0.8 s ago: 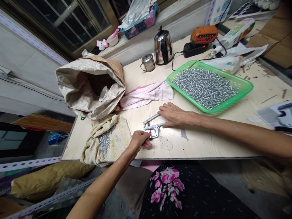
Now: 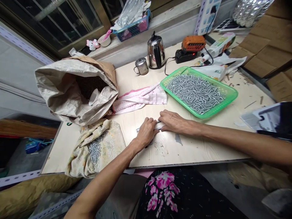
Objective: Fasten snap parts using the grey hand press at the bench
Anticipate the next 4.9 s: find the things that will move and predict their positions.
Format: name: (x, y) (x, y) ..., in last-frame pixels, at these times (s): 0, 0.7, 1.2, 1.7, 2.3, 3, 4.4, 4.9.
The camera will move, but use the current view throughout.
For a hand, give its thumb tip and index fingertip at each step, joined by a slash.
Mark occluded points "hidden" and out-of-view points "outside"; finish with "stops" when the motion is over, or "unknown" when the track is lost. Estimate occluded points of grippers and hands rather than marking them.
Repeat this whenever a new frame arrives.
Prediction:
grey hand press pliers: (158, 126) (146, 131) (144, 135) (190, 86) (171, 111) (139, 141) (143, 139) (143, 139)
left hand: (158, 130)/(157, 126) (147, 140)/(147, 134) (136, 144)/(138, 144) (141, 134)/(143, 133) (144, 128)/(145, 128) (134, 144)/(136, 143) (141, 146)/(138, 152) (141, 147)/(138, 153)
right hand: (162, 128)/(162, 124) (158, 131)/(154, 121) (153, 132)/(155, 134) (203, 88)/(202, 90) (185, 114)/(183, 113) (152, 136)/(150, 137) (152, 137)/(153, 139) (151, 141)/(146, 127)

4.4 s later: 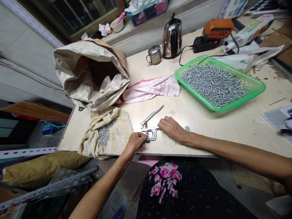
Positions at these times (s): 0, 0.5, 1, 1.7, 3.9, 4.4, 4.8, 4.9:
grey hand press pliers: (152, 128) (152, 127) (152, 127) (158, 125) stops
left hand: (149, 135)/(146, 140) (149, 135)/(146, 141) (149, 136)/(146, 140) (158, 132)/(157, 119) (180, 94)/(179, 83) (104, 127)/(107, 126) (109, 135)/(111, 137) (109, 135)/(111, 137)
right hand: (160, 127)/(161, 129) (159, 130)/(155, 117) (160, 130)/(155, 115) (164, 134)/(159, 119) unknown

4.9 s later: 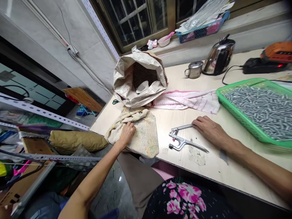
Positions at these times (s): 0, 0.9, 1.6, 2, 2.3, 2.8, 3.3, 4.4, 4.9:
grey hand press pliers: (181, 139) (177, 139) (175, 140) (175, 142) (176, 143) (187, 143) (189, 136) (172, 141) (177, 140)
left hand: (134, 130)/(134, 132) (171, 141)/(172, 143) (170, 144)/(170, 146) (170, 145)/(168, 149) (170, 145)/(168, 149) (187, 149)/(192, 135) (190, 139)/(190, 135) (201, 161)/(199, 153) (136, 130)/(136, 131)
right hand: (194, 125)/(194, 128) (201, 124)/(198, 125) (193, 126)/(191, 127) (191, 130)/(190, 129) (192, 151)/(187, 128) (192, 152)/(188, 131) (193, 138)/(195, 135) unknown

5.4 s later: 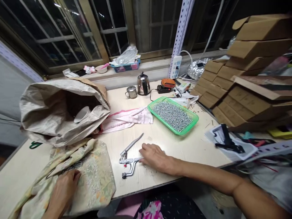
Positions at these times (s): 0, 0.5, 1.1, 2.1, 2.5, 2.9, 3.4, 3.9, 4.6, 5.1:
grey hand press pliers: (131, 160) (130, 161) (129, 162) (130, 162) (130, 160) (137, 154) (136, 151) (123, 166) (124, 169) (125, 164)
left hand: (79, 173)/(79, 175) (112, 172)/(113, 172) (126, 169)/(122, 176) (127, 171)/(123, 177) (127, 169)/(125, 167) (138, 161)/(137, 149) (137, 157)/(137, 150) (150, 171)/(146, 159) (72, 181)/(75, 184) (100, 175)/(102, 177)
right hand: (142, 158)/(143, 156) (143, 158)/(143, 163) (142, 158)/(142, 164) (141, 164)/(132, 144) (142, 161)/(139, 152) (143, 158)/(142, 150) (140, 154)/(140, 147) (127, 154)/(127, 155) (149, 121)/(149, 118) (133, 165)/(135, 166)

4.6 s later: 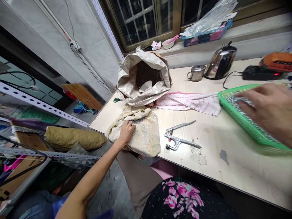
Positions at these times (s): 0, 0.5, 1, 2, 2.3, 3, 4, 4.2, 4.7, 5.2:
grey hand press pliers: (177, 139) (175, 136) (175, 137) (177, 137) (178, 137) (178, 137) (177, 138) (178, 137) (178, 137) (188, 137)
left hand: (134, 127)/(135, 130) (154, 133)/(154, 135) (167, 141)/(167, 143) (167, 144)/(164, 147) (168, 142)/(165, 146) (164, 140)/(164, 142) (169, 146)/(167, 148) (169, 146)/(167, 148) (168, 145)/(166, 148) (183, 143)/(186, 132)
right hand: (235, 104)/(229, 102) (180, 141)/(182, 143) (183, 139)/(183, 143) (183, 141)/(183, 145) (185, 140)/(184, 146) (185, 140)/(183, 145) (182, 142)/(181, 143) (183, 146)/(179, 127) (185, 143)/(184, 133) (190, 145)/(190, 134)

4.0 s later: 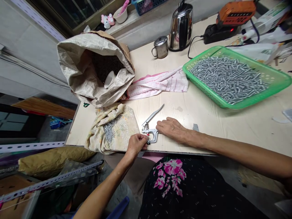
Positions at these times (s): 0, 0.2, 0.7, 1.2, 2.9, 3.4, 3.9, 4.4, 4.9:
grey hand press pliers: (152, 130) (152, 129) (153, 129) (161, 125) (149, 137) (150, 135) (152, 133) stops
left hand: (149, 138)/(148, 140) (149, 137)/(148, 141) (148, 137)/(147, 141) (161, 130)/(161, 119) (112, 131)/(112, 133) (113, 130)/(116, 130) (130, 135)/(133, 133) (148, 139)/(144, 140) (150, 140)/(146, 142)
right hand: (160, 130)/(160, 131) (161, 133)/(154, 116) (162, 130)/(159, 121) (167, 130)/(165, 119) (170, 94)/(168, 94) (159, 134)/(161, 136) (163, 130)/(163, 134) (161, 131)/(161, 136) (160, 131)/(161, 136)

